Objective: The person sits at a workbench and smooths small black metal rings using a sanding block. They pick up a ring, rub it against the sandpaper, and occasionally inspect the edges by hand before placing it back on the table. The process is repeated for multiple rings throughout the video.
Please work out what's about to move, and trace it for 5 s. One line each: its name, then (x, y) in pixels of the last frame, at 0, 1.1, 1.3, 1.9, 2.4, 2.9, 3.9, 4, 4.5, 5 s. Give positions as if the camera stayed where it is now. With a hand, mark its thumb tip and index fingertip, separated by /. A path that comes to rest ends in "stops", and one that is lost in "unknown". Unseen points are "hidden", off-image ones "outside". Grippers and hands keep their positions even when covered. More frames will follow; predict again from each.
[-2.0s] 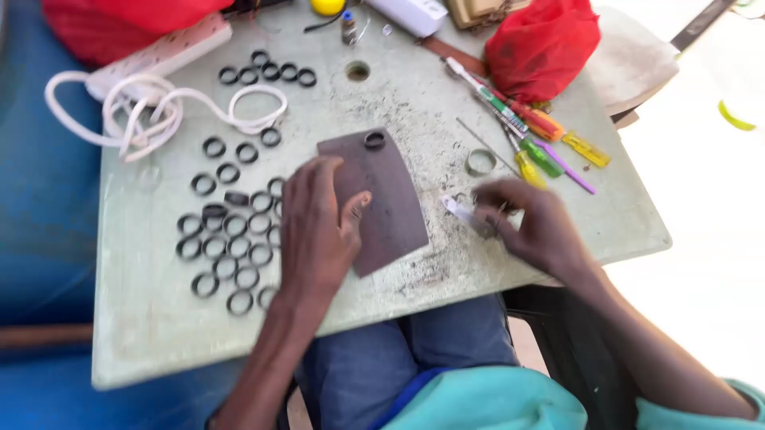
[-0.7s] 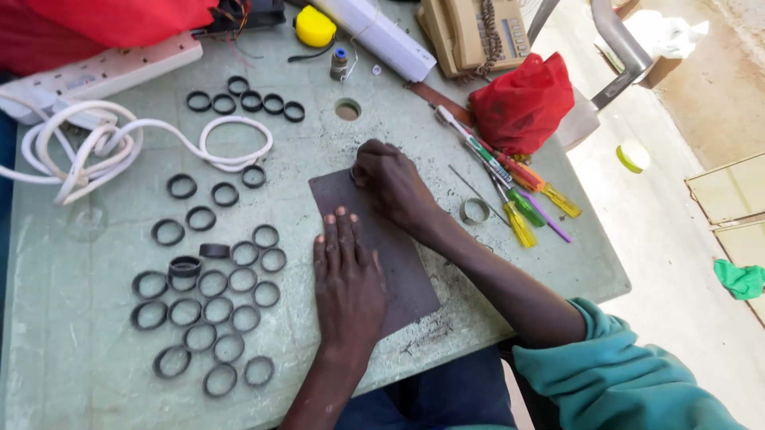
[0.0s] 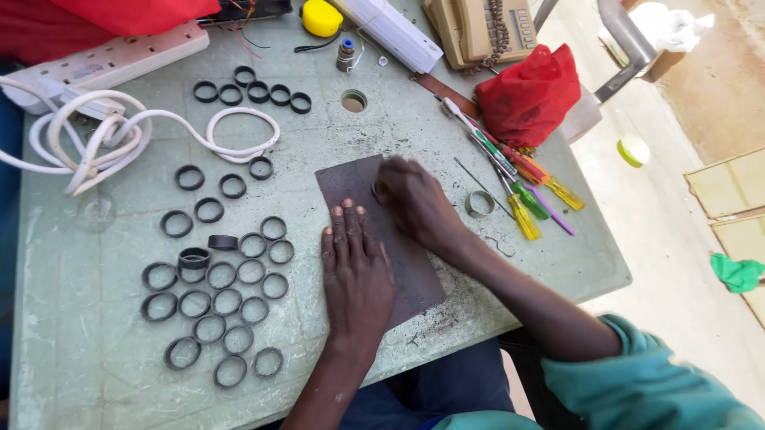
black ring: (379, 191) (373, 159) (409, 203) (392, 189) (380, 178) (380, 169) (493, 237) (498, 246) (495, 248) (521, 263)
metal cutter blade: hidden (505, 267) (505, 267) (505, 267) (505, 267) (505, 267) (514, 269) (500, 262) (550, 242) (531, 270)
left hand: (381, 247)/(361, 211) (384, 248)/(367, 214) (385, 248)/(366, 212) (381, 250)/(366, 213) (385, 248)/(369, 211) (388, 250)/(373, 213) (441, 241)/(443, 203) (446, 245)/(446, 209) (451, 247)/(454, 214) (464, 252)/(475, 224)
right hand: (379, 195)/(375, 190) (361, 156)/(370, 158) (407, 196)/(411, 216) (421, 272)/(420, 272) (378, 179)/(379, 183) (370, 172)/(371, 168) (487, 246)/(489, 247) (474, 261)/(480, 257) (499, 229)/(487, 213) (478, 251)/(471, 265)

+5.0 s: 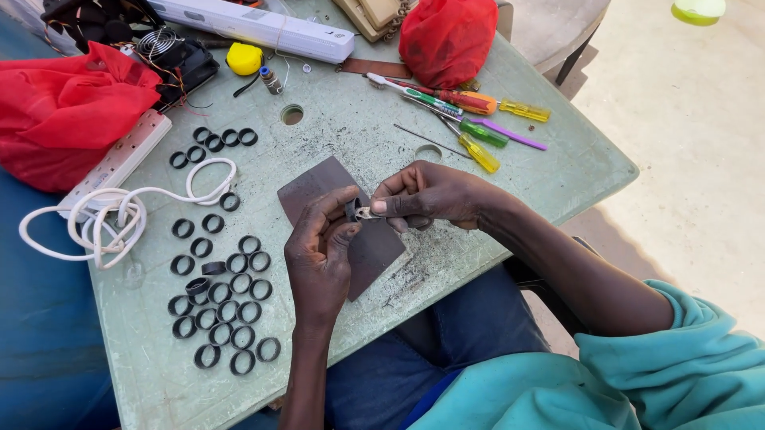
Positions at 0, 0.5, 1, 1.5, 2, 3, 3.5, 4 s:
metal cutter blade: (369, 213) (380, 209) (368, 216) (375, 217) (368, 218) (363, 222) (374, 213) (361, 192)
left hand: (348, 215)/(348, 188) (358, 216)/(361, 193) (341, 214)/(346, 188) (348, 213)/(363, 204) (341, 207)/(346, 186) (331, 205)/(346, 194) (350, 215)/(362, 208) (357, 218)/(343, 185)
right hand: (373, 208)/(375, 222) (369, 208)/(369, 213) (369, 213)/(367, 224) (374, 216)/(369, 221) (374, 219)/(373, 232) (370, 221)/(369, 234) (372, 207)/(369, 216) (367, 197)/(363, 207)

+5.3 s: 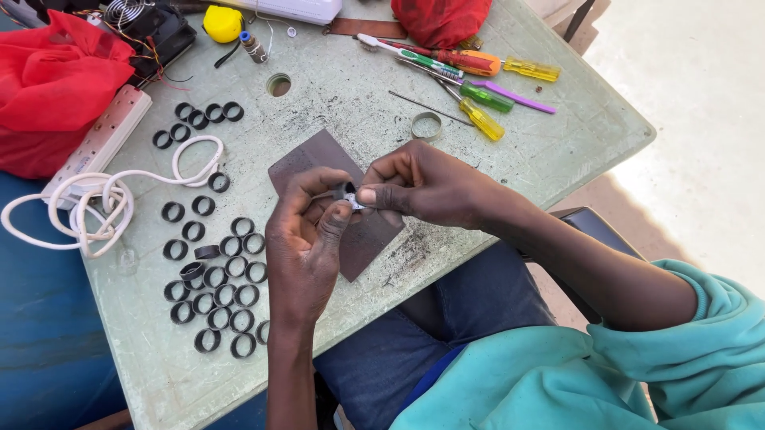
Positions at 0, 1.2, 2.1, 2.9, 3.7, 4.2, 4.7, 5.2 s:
black ring: (347, 193) (348, 199) (335, 190) (329, 192) (331, 188) (326, 191) (317, 214) (352, 180)
metal cutter blade: (357, 201) (362, 206) (357, 200) (355, 169) (357, 159) (359, 153) (357, 161) (379, 153)
left hand: (345, 199)/(344, 175) (353, 207)/(345, 179) (341, 203)/(334, 172) (320, 200)/(323, 173) (331, 201)/(327, 167) (326, 198)/(323, 177) (325, 188)/(321, 190) (349, 200)/(337, 160)
right hand: (358, 199)/(363, 220) (363, 206)/(369, 224) (362, 194)/(366, 217) (362, 161)/(355, 173) (355, 186)/(360, 175) (369, 160)/(375, 152) (366, 173)/(359, 175) (354, 174)/(364, 195)

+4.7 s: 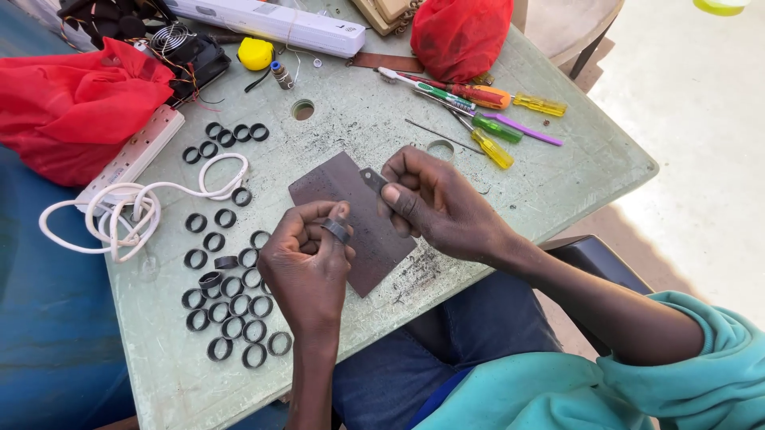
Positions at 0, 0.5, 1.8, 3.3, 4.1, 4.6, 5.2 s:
black ring: (336, 229) (371, 200) (354, 207) (354, 212) (355, 210) (358, 208) (344, 207)
metal cutter blade: (375, 183) (395, 177) (390, 202) (398, 213) (397, 219) (383, 206) (380, 174)
left hand: (345, 206)/(340, 208) (368, 218)/(359, 181) (361, 217)/(352, 186) (357, 219)/(351, 191) (366, 228)/(350, 183) (353, 216)/(356, 186) (334, 216)/(350, 191)
right hand: (383, 194)/(377, 195) (373, 195)/(380, 214) (387, 212)/(388, 216) (376, 211)/(376, 212) (371, 222)/(386, 226) (385, 202)/(388, 209) (390, 182)/(404, 189)

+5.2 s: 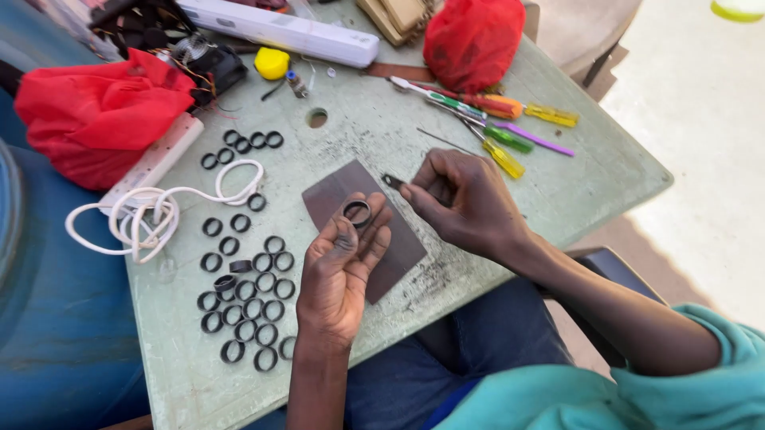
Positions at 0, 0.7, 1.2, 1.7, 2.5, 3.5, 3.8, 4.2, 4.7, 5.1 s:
black ring: (356, 214) (241, 124) (256, 132) stops
black ring: (256, 202) (256, 202) (256, 202) (254, 203) (394, 242) (376, 264) (328, 187) (345, 244) (356, 274) (343, 233)
metal cutter blade: (394, 183) (420, 214) (423, 205) (435, 217) hidden (430, 221) stops
dark sandpaper sheet: (365, 231) (365, 231) (365, 231) (365, 231) (365, 231) (365, 231) (365, 231) (370, 244) (364, 246) (364, 246)
left hand: (347, 223)/(363, 199) (239, 116)/(239, 113) (235, 115)/(232, 100) (255, 215)/(255, 212) (393, 263)/(355, 218) (396, 265)/(353, 220) (397, 266)/(354, 222) (360, 235)/(359, 228) (360, 236)/(334, 210) (350, 241)/(332, 216)
right hand: (404, 191)/(416, 197) (430, 215)/(434, 218) (431, 204)/(431, 207) (427, 196)/(424, 190) (395, 252)/(399, 246) (388, 273)/(383, 257) (336, 202)/(338, 186) (367, 244)/(355, 235) (386, 272)/(386, 277) (362, 235)/(373, 231)

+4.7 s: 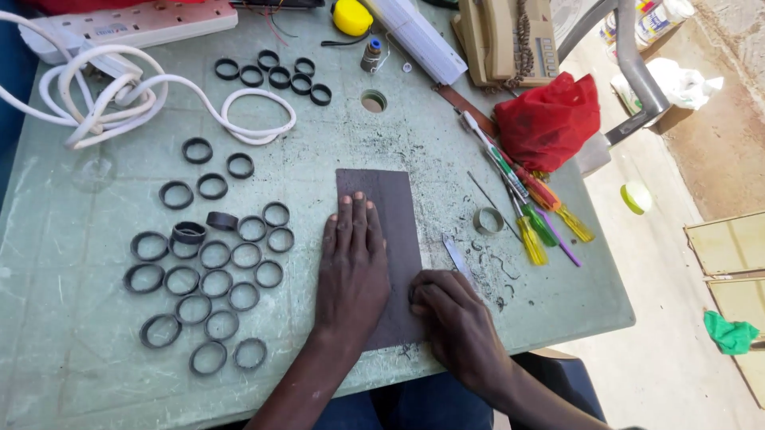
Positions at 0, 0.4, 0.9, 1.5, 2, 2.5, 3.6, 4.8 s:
black ring: (417, 299) (398, 240) (393, 190) (386, 192) (387, 168) (384, 178) (442, 217) (418, 206)
left hand: (385, 245)/(371, 203) (373, 245)/(363, 208) (377, 247)/(367, 206) (378, 245)/(366, 205) (380, 250)/(368, 211) (377, 248)/(366, 209) (524, 317)/(504, 313) (392, 269)/(383, 248)
right hand: (420, 302)/(413, 306) (395, 247)/(400, 246) (387, 196)/(396, 199) (384, 200)/(390, 203) (375, 167)/(379, 168) (382, 180)/(383, 178) (489, 64)/(473, 104) (388, 197)/(394, 196)

